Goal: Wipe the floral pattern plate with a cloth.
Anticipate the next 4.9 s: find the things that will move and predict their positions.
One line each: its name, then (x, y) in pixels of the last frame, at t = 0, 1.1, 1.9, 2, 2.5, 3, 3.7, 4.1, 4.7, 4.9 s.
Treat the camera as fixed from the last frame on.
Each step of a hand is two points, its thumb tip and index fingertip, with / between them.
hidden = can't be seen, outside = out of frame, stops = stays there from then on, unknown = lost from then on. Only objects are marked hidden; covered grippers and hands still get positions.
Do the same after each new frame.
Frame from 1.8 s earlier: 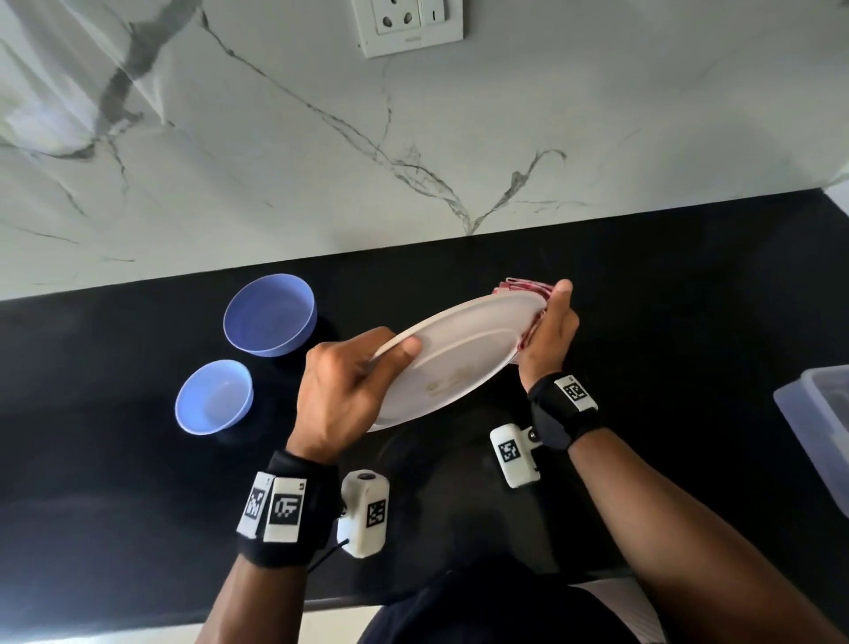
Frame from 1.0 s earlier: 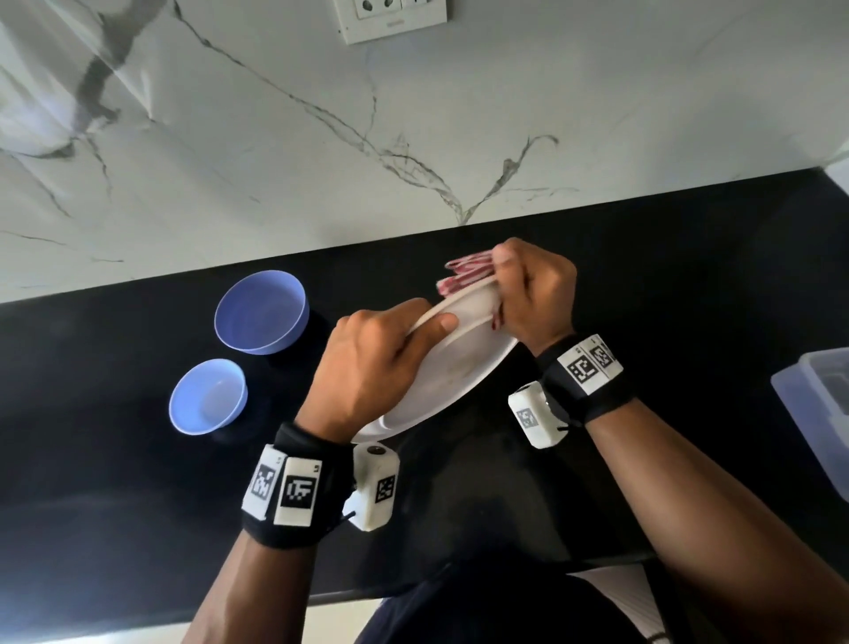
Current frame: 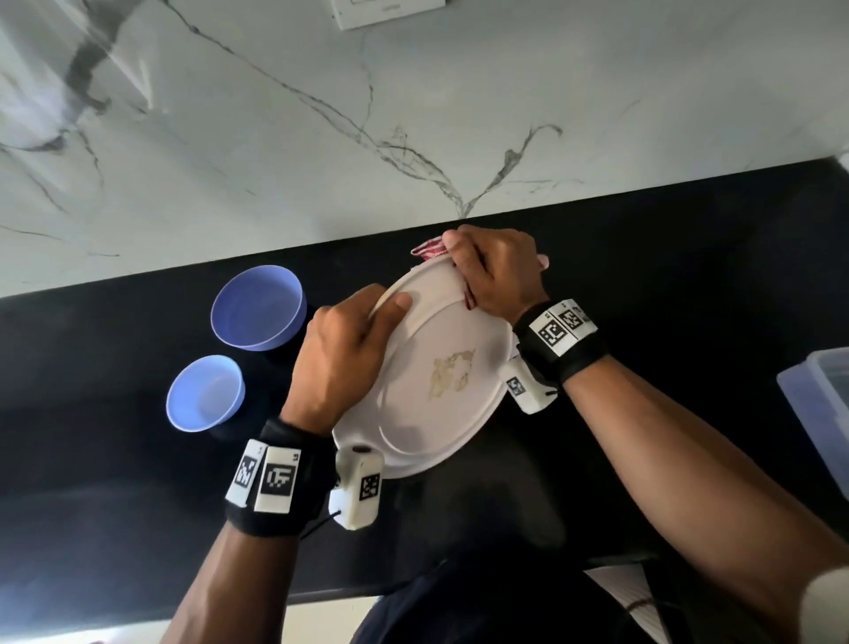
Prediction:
white floral plate: (427, 367) (426, 385) (413, 371) (413, 367) (418, 373) (412, 368) (421, 353) (421, 363) (430, 359) (422, 360)
red checkered cloth: (435, 251) (420, 328) (427, 373) (420, 366) (425, 297) (469, 358) (417, 337) (425, 290) (481, 382) (472, 396)
left hand: (401, 296)/(373, 337) (351, 334)/(368, 367) (333, 318)/(353, 349) (335, 313)/(359, 328) (343, 318)/(363, 359) (332, 309)/(354, 351) (332, 292)/(379, 304) (352, 308)/(375, 344) (363, 318)/(382, 357) (345, 312)/(378, 344)
right hand: (459, 222)/(464, 263) (421, 301)/(394, 298) (407, 422)/(392, 370) (395, 420)/(378, 363) (400, 309)/(401, 266) (454, 371)/(464, 327) (373, 406)/(360, 352) (406, 293)/(406, 248) (479, 338)/(493, 322) (461, 369)/(483, 338)

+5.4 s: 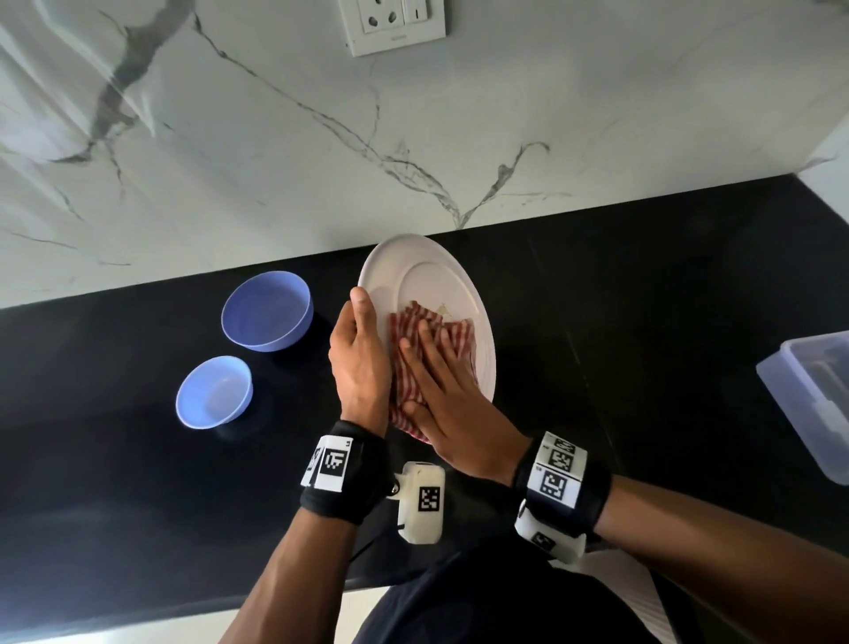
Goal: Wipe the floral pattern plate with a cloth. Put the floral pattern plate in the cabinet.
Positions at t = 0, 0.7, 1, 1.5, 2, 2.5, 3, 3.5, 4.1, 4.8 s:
white floral plate: (427, 332) (427, 341) (430, 341) (431, 342) (394, 315) (364, 340) (207, 317) hidden hidden hidden
red checkered cloth: (427, 356) (421, 278) (441, 293) (487, 379) (533, 361) (519, 394) stops
left hand: (351, 283)/(389, 296) (374, 287)/(380, 333) (382, 298)/(374, 346) (371, 308)/(379, 353) (323, 310)/(328, 356) (286, 334)/(271, 384) outside/(53, 315) unknown
right hand: (406, 402)/(406, 341) (393, 305)/(402, 253) (436, 269)/(448, 238) (479, 334)/(476, 351) (530, 330)/(517, 336) (484, 313)/(506, 255) (420, 285)/(429, 246) unknown

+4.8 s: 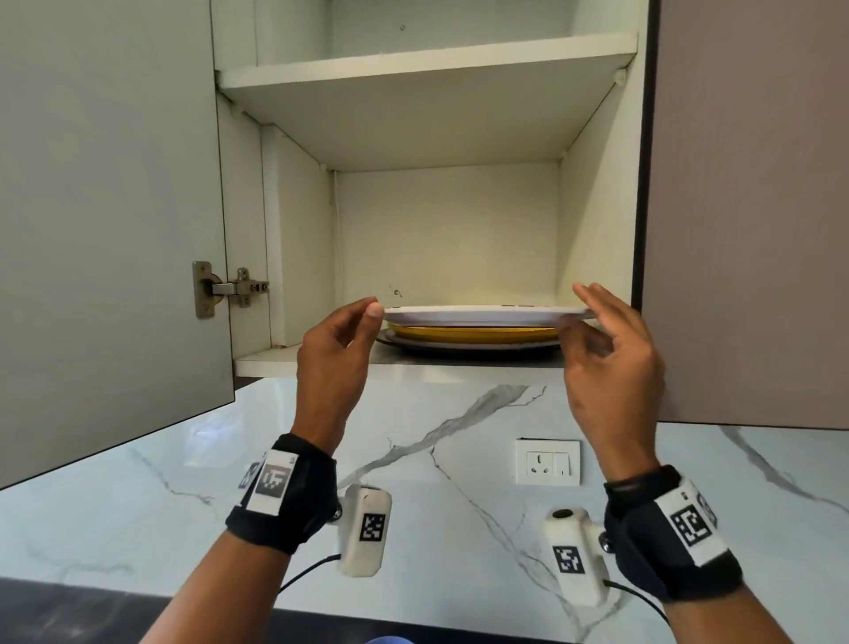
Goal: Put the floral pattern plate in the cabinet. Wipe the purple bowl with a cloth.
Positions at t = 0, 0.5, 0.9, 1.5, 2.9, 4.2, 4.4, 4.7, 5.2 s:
larger purple bowl: (389, 640) (389, 640) (389, 640) (389, 640) outside outside outside outside outside
left hand: (372, 305)/(373, 295) (425, 332)/(427, 320) (424, 347)/(428, 327) (374, 467)/(382, 462) outside outside outside outside outside
right hand: (564, 324)/(583, 286) (514, 352)/(526, 320) (512, 360)/(527, 319) (476, 480)/(474, 458) outside outside outside outside outside

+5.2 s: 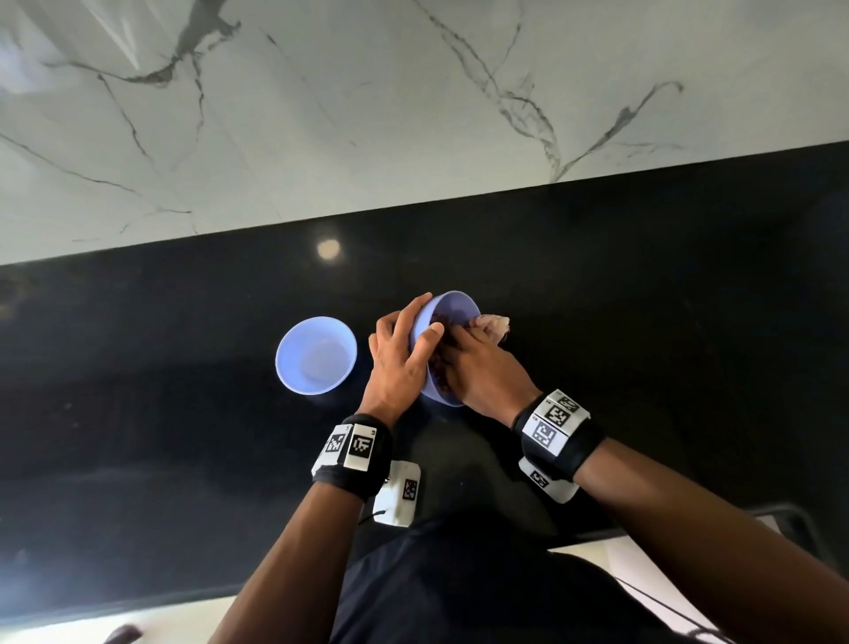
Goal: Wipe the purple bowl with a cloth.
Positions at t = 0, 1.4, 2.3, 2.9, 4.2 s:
red checkered cloth: (480, 335) (488, 326) (464, 388) (456, 385) (464, 380)
larger purple bowl: (446, 345) (444, 355) (455, 353) (454, 348) (458, 362)
left hand: (434, 328)/(429, 294) (421, 327)/(422, 300) (435, 325)/(440, 300) (429, 321)/(439, 296) (421, 301)/(439, 303)
right hand: (442, 372)/(429, 336) (513, 273)/(491, 276) (446, 369)/(440, 388) (450, 388)/(438, 401) (444, 419)/(421, 392)

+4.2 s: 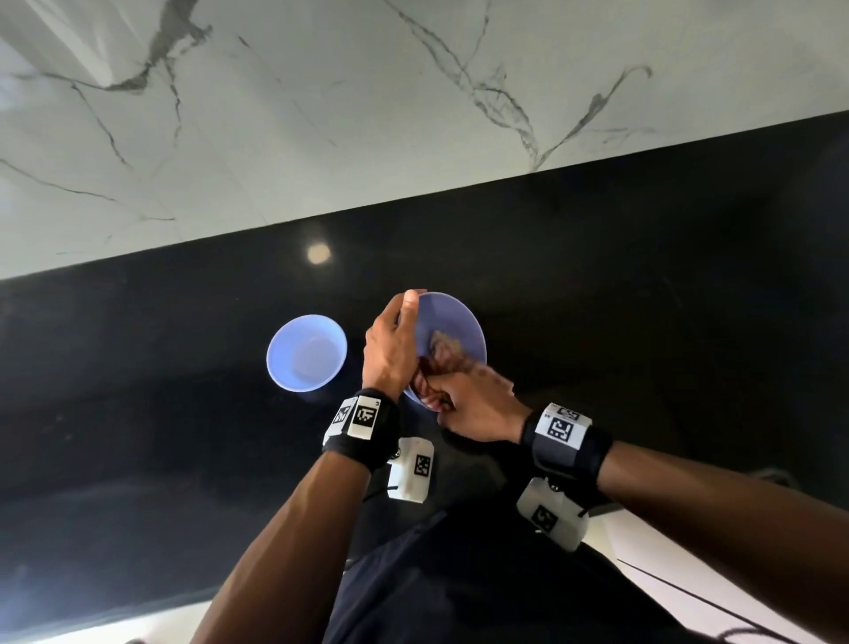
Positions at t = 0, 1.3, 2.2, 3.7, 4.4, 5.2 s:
red checkered cloth: (451, 365) (470, 337) (477, 353) (458, 336) (473, 360) (459, 367)
larger purple bowl: (444, 348) (445, 340) (447, 340) (457, 347) (462, 358) (479, 360)
left hand: (406, 292)/(425, 293) (417, 301)/(422, 299) (402, 299)/(408, 309) (412, 320)/(414, 328) (465, 294)/(469, 302) (464, 315)/(469, 310)
right hand: (436, 407)/(412, 382) (471, 373)/(453, 356) (451, 400)/(438, 393) (450, 371)/(453, 371) (468, 399)/(465, 397) (457, 382)/(433, 369)

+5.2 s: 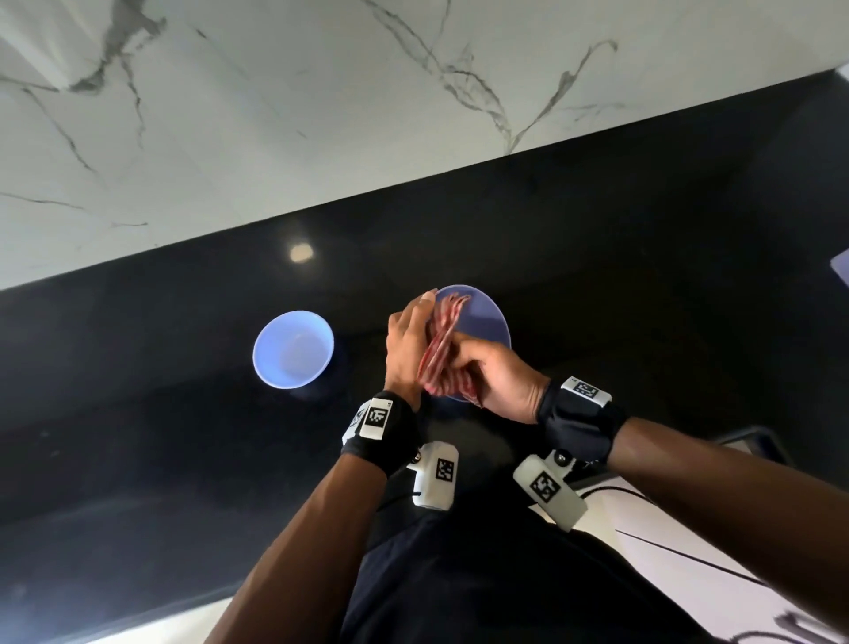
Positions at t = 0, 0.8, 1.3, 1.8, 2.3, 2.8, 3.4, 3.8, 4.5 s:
red checkered cloth: (446, 351) (490, 298) (473, 394) (456, 345) (495, 353) (516, 316) (499, 304) (481, 298) (502, 242)
larger purple bowl: (466, 343) (469, 342) (473, 337) (473, 341) (460, 329) (483, 343) (472, 339) (468, 336) (472, 291)
left hand: (447, 299)/(452, 294) (442, 285)/(460, 282) (448, 289)/(461, 285) (450, 305)/(458, 292) (422, 283)/(424, 288) (472, 295)/(439, 334) (430, 275)/(415, 327) (404, 251)/(412, 319) (408, 188)/(395, 261)
right hand: (445, 366)/(420, 355) (497, 343)/(478, 315) (460, 361)/(443, 370) (449, 341)/(429, 344) (499, 370)/(489, 379) (500, 311)/(484, 299) (493, 281)/(498, 321) (484, 262)/(473, 301) (507, 204)/(482, 239)

